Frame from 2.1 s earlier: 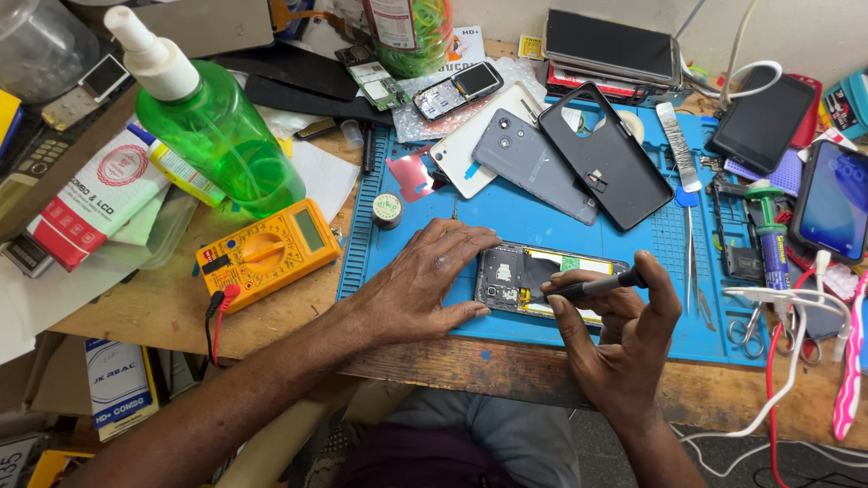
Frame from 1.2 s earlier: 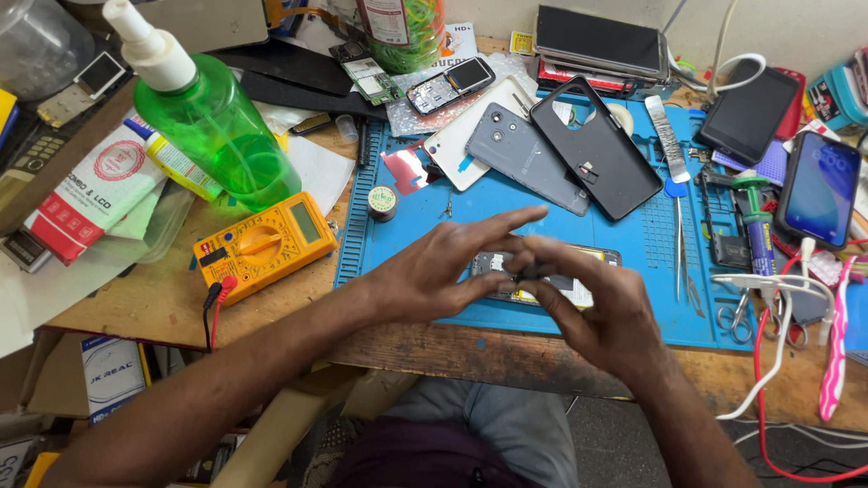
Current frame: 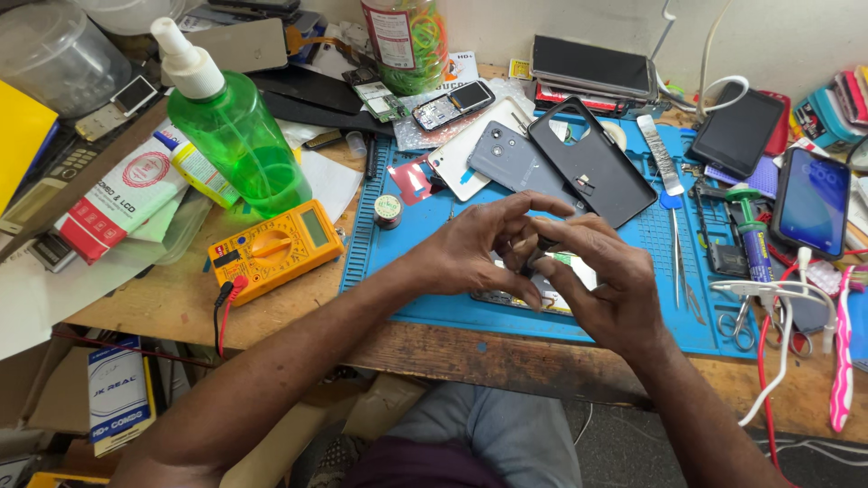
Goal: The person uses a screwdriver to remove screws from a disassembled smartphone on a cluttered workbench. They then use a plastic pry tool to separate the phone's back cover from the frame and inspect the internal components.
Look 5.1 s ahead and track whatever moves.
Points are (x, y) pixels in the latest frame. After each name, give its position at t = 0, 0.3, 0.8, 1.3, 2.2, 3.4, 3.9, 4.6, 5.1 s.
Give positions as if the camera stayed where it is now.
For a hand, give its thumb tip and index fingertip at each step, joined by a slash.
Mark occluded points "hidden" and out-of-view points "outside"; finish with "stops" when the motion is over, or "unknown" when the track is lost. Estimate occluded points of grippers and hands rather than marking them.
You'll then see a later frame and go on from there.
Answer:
black precision screwdriver: (533, 255) (538, 267) (548, 264) (539, 271) (557, 246) (534, 233) (537, 221) (583, 202) (553, 208)
left hand: (534, 301)/(571, 212) (532, 284)/(563, 216) (522, 301)/(560, 234) (506, 235)/(526, 184) (498, 316)/(515, 234) (506, 256)/(536, 201) (520, 262)/(552, 199) (505, 266)/(510, 261) (499, 241)/(509, 228)
right hand: (534, 271)/(538, 222) (538, 281)/(547, 235) (530, 288)/(554, 234) (523, 301)/(551, 230) (538, 270)/(577, 207) (534, 257)/(541, 189) (530, 247)/(540, 180) (567, 217)/(624, 151) (542, 228)/(568, 161)

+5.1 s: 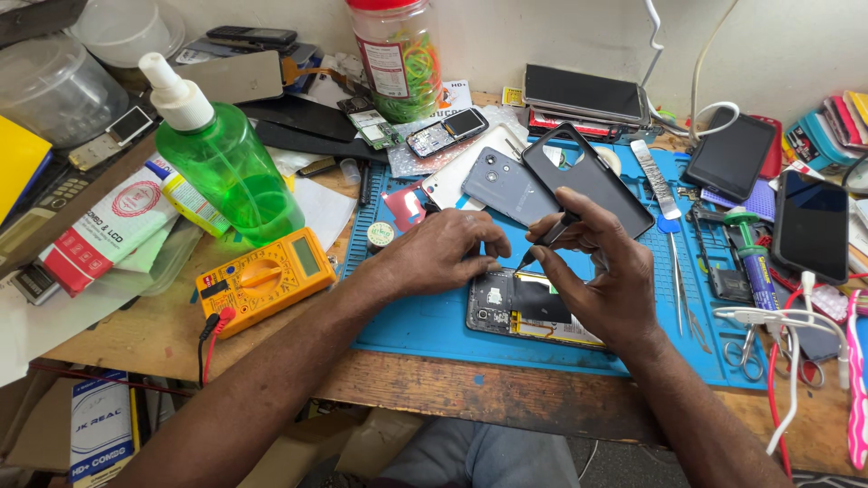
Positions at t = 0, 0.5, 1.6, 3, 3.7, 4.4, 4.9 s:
black precision screwdriver: (548, 237) (546, 238) (551, 230) (501, 222) (507, 227) (507, 232) (520, 213)
left hand: (495, 269)/(505, 256) (493, 275)/(498, 263) (493, 253)/(500, 248) (504, 263)/(511, 202) (498, 249)/(520, 192) (479, 231)/(497, 200) (481, 267)/(492, 248)
right hand: (537, 256)/(561, 190) (533, 255)/(559, 192) (537, 253)/(572, 178) (497, 242)/(503, 174) (491, 252)/(507, 189) (504, 247)/(507, 180) (519, 228)/(546, 155)

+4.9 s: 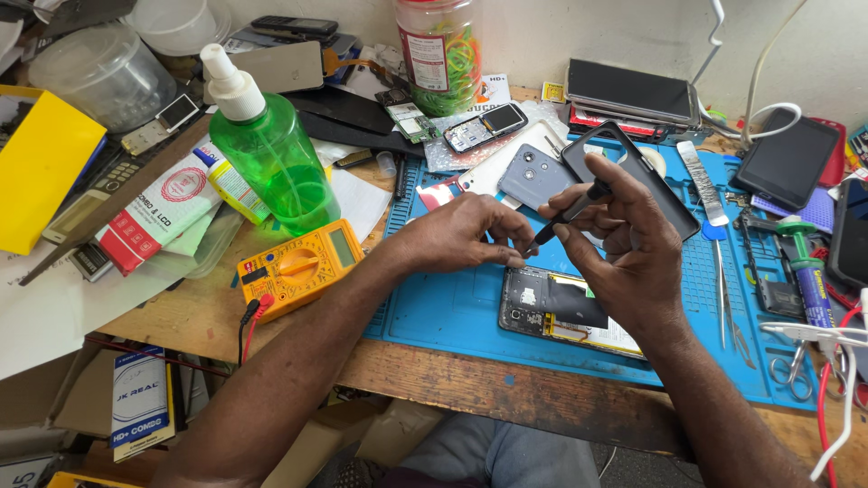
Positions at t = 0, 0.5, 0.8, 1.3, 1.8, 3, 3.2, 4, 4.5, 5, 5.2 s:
black precision screwdriver: (563, 217) (548, 231) (544, 232) (541, 232) (536, 232) (534, 241) (534, 237) (546, 230) (553, 225) (550, 237) (540, 250)
left hand: (517, 269)/(528, 250) (504, 238)/(522, 230) (510, 262)/(530, 235) (523, 266)/(541, 225) (539, 272)/(547, 203) (529, 269)/(551, 222) (526, 271)/(547, 224) unknown
right hand: (559, 232)/(594, 159) (543, 247)/(559, 180) (540, 248)/(555, 184) (524, 253)/(542, 188) (520, 259)/(539, 191) stops

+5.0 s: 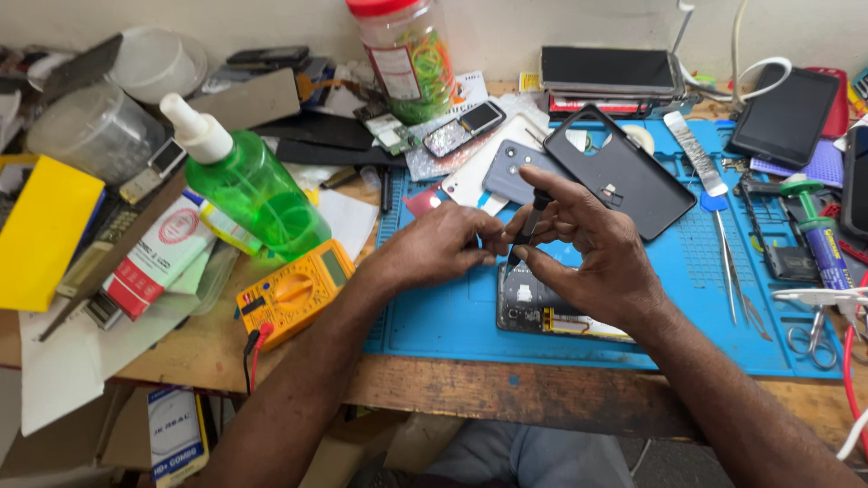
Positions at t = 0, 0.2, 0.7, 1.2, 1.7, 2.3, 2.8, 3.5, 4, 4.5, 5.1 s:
black precision screwdriver: (526, 226) (517, 241) (512, 246) (504, 256) (513, 254) (508, 254) (517, 249) (525, 254) (515, 250) (516, 247) (512, 255)
left hand: (492, 263)/(498, 249) (492, 281)/(494, 256) (495, 286)/(524, 228) (501, 298)/(538, 240) (508, 292)/(530, 233) (505, 293)/(526, 238) (486, 255)/(498, 233) (496, 292)/(506, 248) (504, 274)/(529, 220) (524, 281)/(530, 216) (527, 293)/(535, 221)
right hand: (521, 254)/(525, 170) (512, 265)/(504, 191) (497, 277)/(499, 212) (507, 275)/(486, 217) (507, 284)/(505, 215) (501, 283)/(501, 217) (512, 274)/(523, 195) (519, 275)/(530, 203) (508, 280)/(513, 211) (503, 282)/(510, 211) (514, 270)/(511, 209)

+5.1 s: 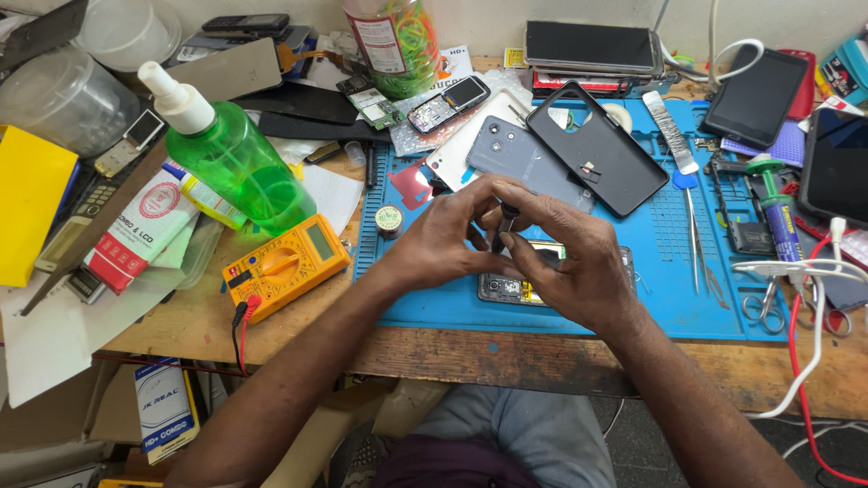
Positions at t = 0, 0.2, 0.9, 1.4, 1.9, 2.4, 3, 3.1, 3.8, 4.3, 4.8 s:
black precision screwdriver: (502, 230) (506, 227) (534, 212) (569, 197) (563, 198) (561, 198) (557, 203) (558, 203) (545, 213) (507, 239) (504, 246)
left hand: (516, 268)/(524, 197) (509, 262)/(514, 199) (485, 238)/(496, 217) (477, 221)/(481, 218) (454, 215)/(469, 198) (452, 224)/(453, 207) (449, 213)/(470, 218) (451, 217)/(472, 222) (412, 194)/(442, 185) (487, 264)/(509, 228) (479, 275)/(505, 231)
right hand: (503, 245)/(500, 184) (496, 253)/(501, 184) (520, 238)/(550, 155) (542, 218)/(607, 138) (543, 218)/(599, 142) (541, 219)/(600, 139) (538, 224)/(592, 144) (540, 223)/(594, 143) (528, 236)/(566, 158) (497, 265)/(511, 200) (482, 276)/(500, 217)

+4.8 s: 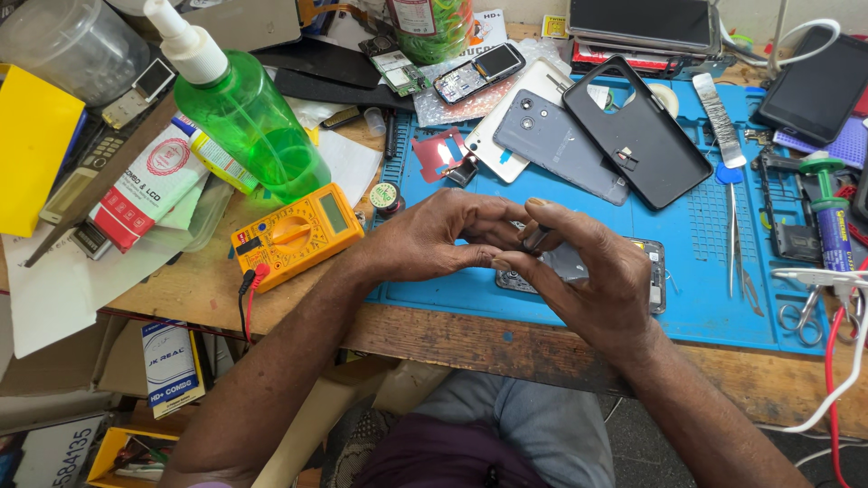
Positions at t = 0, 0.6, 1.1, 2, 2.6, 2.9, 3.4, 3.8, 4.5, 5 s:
black precision screwdriver: (533, 236) (521, 242) (526, 241) (525, 244) (523, 251) (519, 258) (552, 228) (608, 198) (628, 195) (556, 230)
left hand: (502, 264)/(533, 219) (512, 270)/(543, 199) (521, 272)/(550, 203) (520, 282)/(535, 229) (522, 289)/(535, 222) (503, 286)/(524, 239) (506, 285)/(507, 261) (501, 276)/(498, 267) (488, 204)/(488, 197) (497, 221)/(491, 208)
right hand: (506, 266)/(534, 204) (511, 275)/(519, 206) (566, 278)/(520, 211) (541, 275)/(521, 210) (527, 271)/(528, 218) (522, 274)/(518, 209) (543, 251)/(577, 174) (585, 218)/(669, 138) (600, 213)/(688, 128) (541, 248)/(560, 181)

